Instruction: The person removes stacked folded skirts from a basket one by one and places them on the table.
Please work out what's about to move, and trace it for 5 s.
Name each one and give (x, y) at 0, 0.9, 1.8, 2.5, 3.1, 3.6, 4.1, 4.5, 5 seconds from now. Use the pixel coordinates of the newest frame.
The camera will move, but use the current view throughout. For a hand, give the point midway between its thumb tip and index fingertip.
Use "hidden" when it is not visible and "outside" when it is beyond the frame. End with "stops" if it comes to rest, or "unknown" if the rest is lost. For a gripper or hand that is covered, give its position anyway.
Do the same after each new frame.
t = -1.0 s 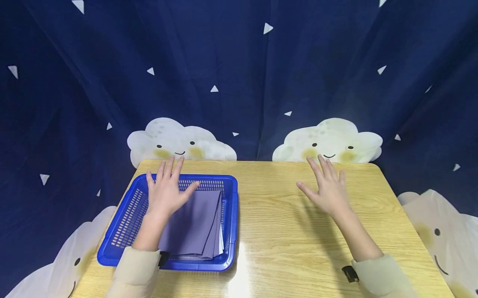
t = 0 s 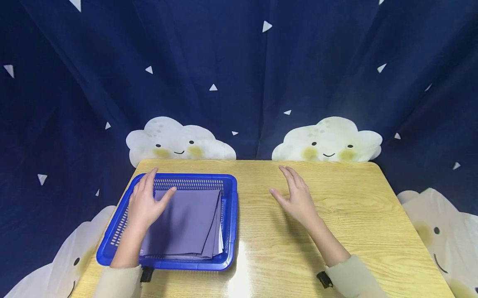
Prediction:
left hand: (169, 178) (158, 189) (156, 195) (154, 199) (155, 203) (157, 205) (159, 206) stops
right hand: (278, 179) (249, 185) (225, 194) (214, 195) (208, 200) (207, 204) stops

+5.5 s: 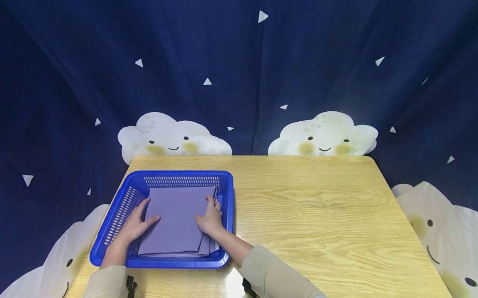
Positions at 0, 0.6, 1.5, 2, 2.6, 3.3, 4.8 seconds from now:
folded purple skirt: (178, 219) (178, 220) (177, 220) (176, 219) (177, 218) (183, 213) (211, 202)
left hand: (156, 207) (156, 208) (155, 208) (156, 208) (157, 208) (162, 204) (186, 194)
right hand: (204, 205) (205, 206) (205, 211) (205, 210) (203, 207) (208, 200) (235, 188)

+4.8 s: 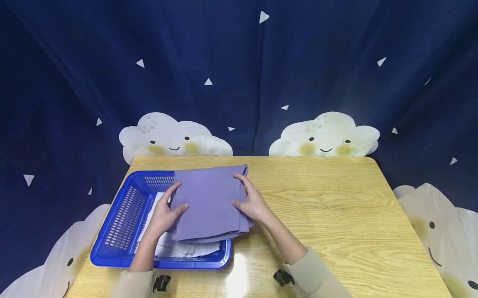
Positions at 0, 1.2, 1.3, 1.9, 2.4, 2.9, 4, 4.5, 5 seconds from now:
folded purple skirt: (211, 203) (237, 196) (239, 196) (254, 194) (265, 193) (273, 190) (282, 182) stops
left hand: (187, 194) (210, 187) (212, 187) (227, 186) (238, 183) (248, 180) (258, 171) stops
right hand: (236, 188) (262, 181) (264, 182) (278, 179) (288, 178) (297, 175) (306, 171) stops

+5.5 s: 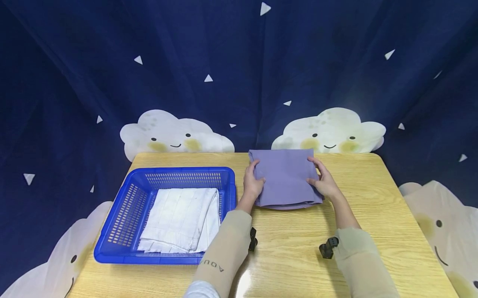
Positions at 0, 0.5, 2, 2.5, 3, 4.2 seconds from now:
right hand: (309, 169) (311, 171) (311, 178) (311, 179) (311, 179) (314, 182)

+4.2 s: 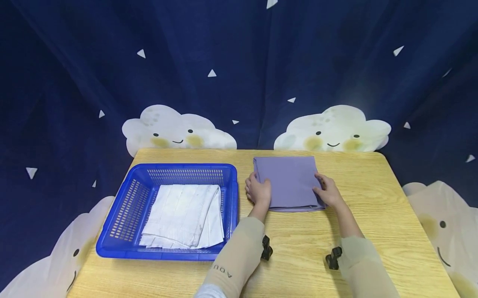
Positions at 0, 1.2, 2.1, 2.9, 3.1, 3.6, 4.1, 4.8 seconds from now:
left hand: (263, 175) (272, 174) (248, 178) (220, 179) (214, 179) (199, 181) (187, 184) (168, 188)
right hand: (317, 181) (313, 176) (298, 177) (281, 179) (276, 179) (265, 180) (252, 181) (237, 182)

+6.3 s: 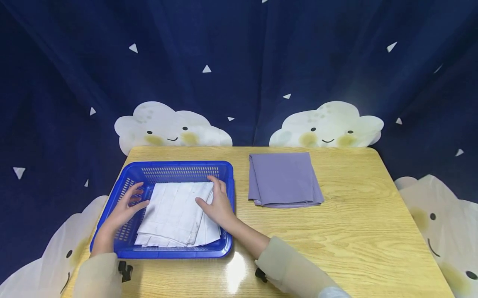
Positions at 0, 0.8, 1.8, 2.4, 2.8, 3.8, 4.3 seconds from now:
left hand: (148, 192) (153, 196) (157, 200) (158, 201) (159, 201) (159, 201) (156, 199)
right hand: (205, 187) (201, 194) (203, 203) (197, 206) (196, 205) stops

